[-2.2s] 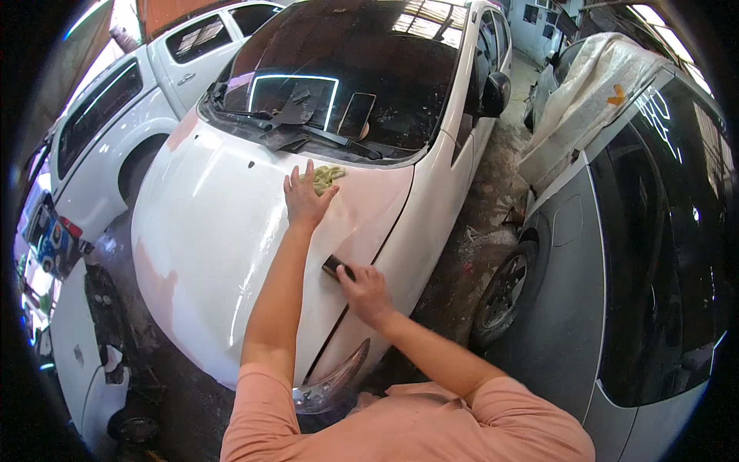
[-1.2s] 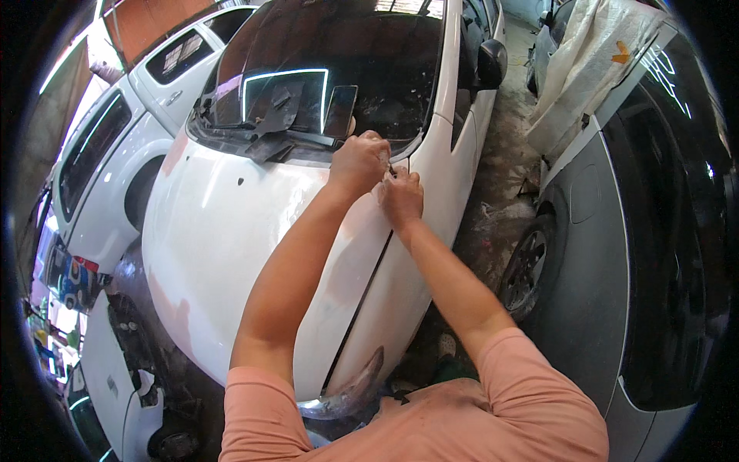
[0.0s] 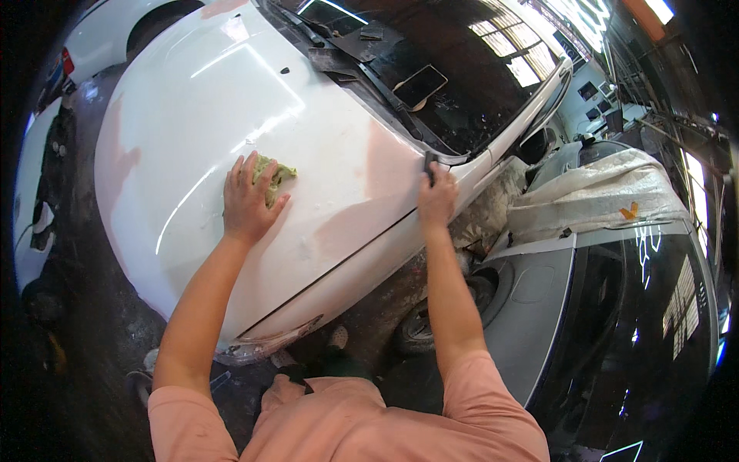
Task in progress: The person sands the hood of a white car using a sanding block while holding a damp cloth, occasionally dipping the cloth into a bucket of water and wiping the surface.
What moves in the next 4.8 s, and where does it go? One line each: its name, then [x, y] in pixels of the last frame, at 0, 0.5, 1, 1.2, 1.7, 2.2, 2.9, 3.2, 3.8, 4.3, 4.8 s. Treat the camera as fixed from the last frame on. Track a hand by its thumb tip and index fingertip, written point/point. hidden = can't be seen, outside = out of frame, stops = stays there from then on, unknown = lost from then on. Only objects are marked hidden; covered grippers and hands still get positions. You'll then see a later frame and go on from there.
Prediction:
black sanding block: [432, 171] [424, 178] [354, 211] [337, 225] [391, 191] [370, 198] [368, 203] [334, 231] [344, 207] [292, 249] [293, 242]
left hand: [282, 196]/[273, 163] [281, 194]/[277, 163] [278, 192]/[275, 164] [278, 191]/[274, 162] [281, 190]/[276, 162] [280, 191]/[276, 163] [280, 191]/[275, 164] [277, 191]/[274, 163] [271, 189]/[270, 162] [265, 189]/[267, 162] [265, 192]/[264, 164]
right hand: [421, 179]/[428, 166] [408, 194]/[414, 176] [357, 229]/[351, 209] [349, 239]/[338, 226] [397, 205]/[390, 187] [373, 213]/[366, 196] [370, 211]/[374, 194] [343, 242]/[341, 222] [344, 227]/[348, 209] [314, 251]/[316, 233] [319, 237]/[325, 229]

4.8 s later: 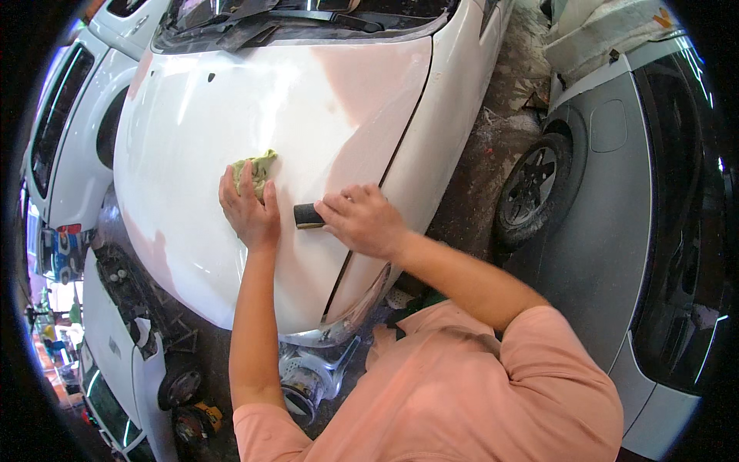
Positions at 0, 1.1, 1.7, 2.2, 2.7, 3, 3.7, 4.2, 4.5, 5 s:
black sanding block: [316, 215] [405, 51] [369, 98] [350, 153] [357, 149] [372, 84] [392, 63] [425, 51] [394, 98] [431, 60]
left hand: [268, 184]/[248, 163] [272, 179]/[253, 159] [271, 180]/[251, 159] [276, 179]/[253, 162] [277, 180]/[251, 163] [282, 174]/[256, 156] stops
right hand: [339, 194]/[341, 181] [402, 62]/[418, 54] [375, 113]/[375, 93] [358, 169]/[353, 150] [363, 166]/[359, 141] [371, 97]/[371, 78] [390, 80]/[390, 59] [422, 62]/[422, 45] [397, 113]/[393, 91] [427, 72]/[427, 52]

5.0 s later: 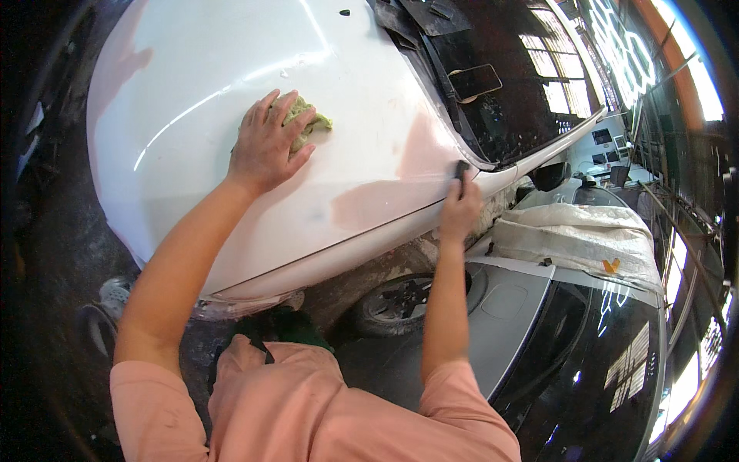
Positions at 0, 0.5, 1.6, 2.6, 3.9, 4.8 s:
black sanding block: [461, 179] [467, 183] [362, 174] hidden [413, 326] [375, 320]
green cloth: [300, 120] [303, 121] hidden [281, 128] stops
left hand: [305, 146]/[312, 111] [305, 145]/[313, 111] [305, 143]/[310, 111] [296, 251]/[314, 200] [399, 213]/[421, 175] [284, 263]/[304, 218]
right hand: [452, 183]/[463, 172] [452, 187]/[465, 179] [351, 188]/[364, 171] [407, 298]/[420, 289] [410, 327]/[420, 323] [372, 324]/[383, 313]

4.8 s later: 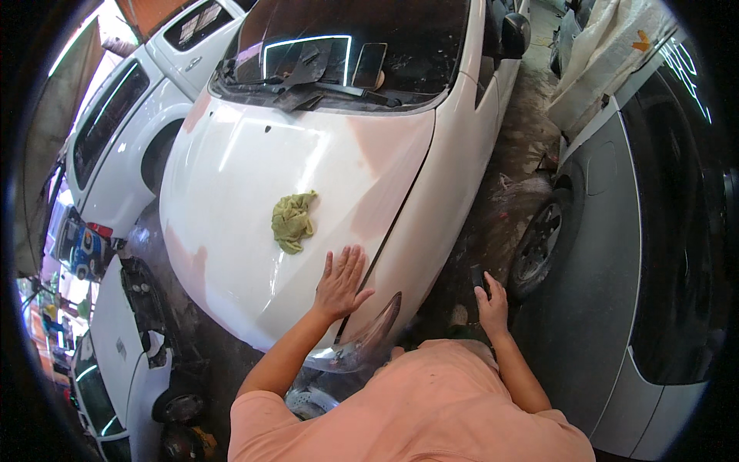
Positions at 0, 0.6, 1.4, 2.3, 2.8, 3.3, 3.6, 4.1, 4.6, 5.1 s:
black sanding block: [480, 284] [473, 270] [428, 157] [393, 142] [394, 152] [350, 216] [334, 257] [316, 290] [392, 208] [380, 236]
green cloth: [293, 221] [293, 221] [293, 221] [293, 221] [293, 221] [293, 221] [293, 221] [293, 221] [294, 221] [294, 318]
left hand: [372, 291]/[359, 253] [375, 275]/[353, 243] [398, 217]/[354, 225] [417, 199]/[375, 211] [371, 210]/[363, 201] [414, 246]/[407, 247] [394, 290]/[387, 287] [386, 334]/[381, 325] [323, 194]/[293, 193] [310, 317]/[298, 314]
right hand: [478, 289]/[486, 274] [470, 271]/[475, 254] [430, 157]/[417, 145] [395, 135]/[380, 130] [392, 148]/[378, 147] [360, 214]/[341, 215] [334, 256]/[319, 259] [303, 287]/[294, 278] [386, 195]/[377, 194] [374, 229]/[366, 226]

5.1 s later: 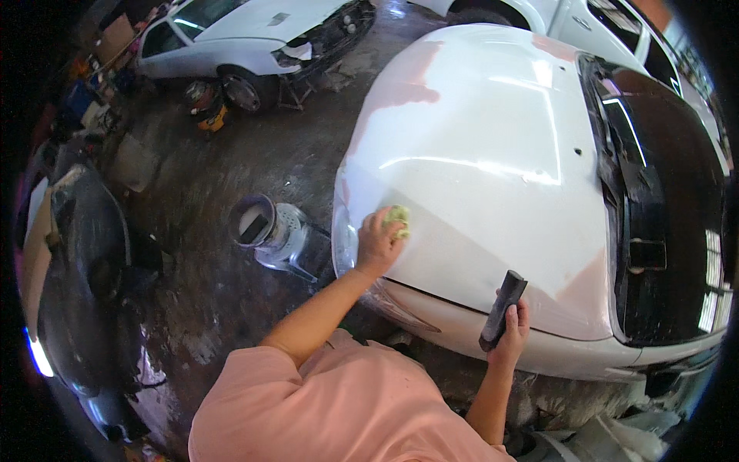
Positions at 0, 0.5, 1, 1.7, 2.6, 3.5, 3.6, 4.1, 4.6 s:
black sanding block: [502, 311] [416, 294] [365, 294] [432, 312] [469, 432] [456, 417] [448, 414] [397, 424] [379, 410]
green cloth: [395, 221] [269, 230] [266, 229] [260, 228] [592, 320] [492, 294] [502, 275] [563, 250] [563, 250]
left hand: [400, 239]/[401, 226] [270, 228]/[264, 219] [274, 236]/[276, 242] [248, 227]/[255, 215] [574, 334]/[598, 324] [470, 282]/[479, 288] [488, 262]/[498, 267] [549, 307]/[574, 291] [495, 300]/[529, 299]
right hand: [510, 306]/[510, 294] [419, 290]/[424, 283] [363, 286]/[378, 285] [420, 317]/[444, 307] [474, 430]/[484, 434] [456, 416]/[473, 418] [448, 413]/[465, 415] [402, 422]/[418, 430] [380, 406]/[397, 417]

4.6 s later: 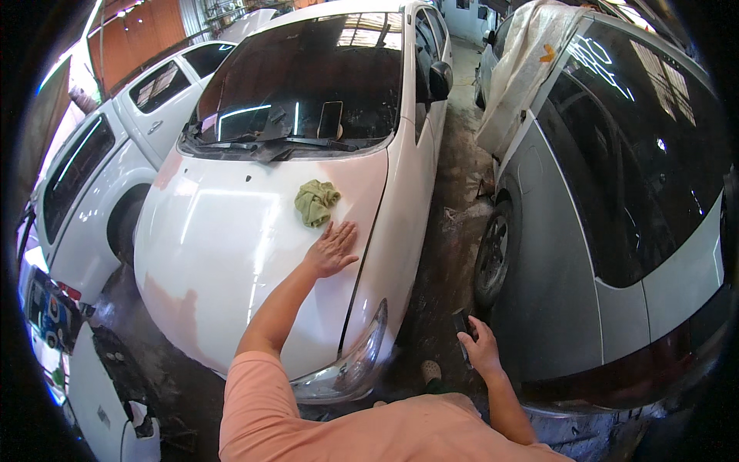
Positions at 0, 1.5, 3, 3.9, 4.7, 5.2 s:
black sanding block: [465, 336] [343, 238] [354, 227] [347, 222] [349, 210] [357, 227]
green cloth: [315, 202] [315, 202] [355, 173] stops
left hand: [356, 258]/[354, 229] [349, 242]/[339, 236] [360, 236]/[361, 220] [354, 231]/[351, 216] [358, 222]/[355, 209] [360, 236]/[357, 223]
right hand: [459, 335]/[470, 319] [366, 225]/[365, 219] [355, 176]/[353, 162] stops

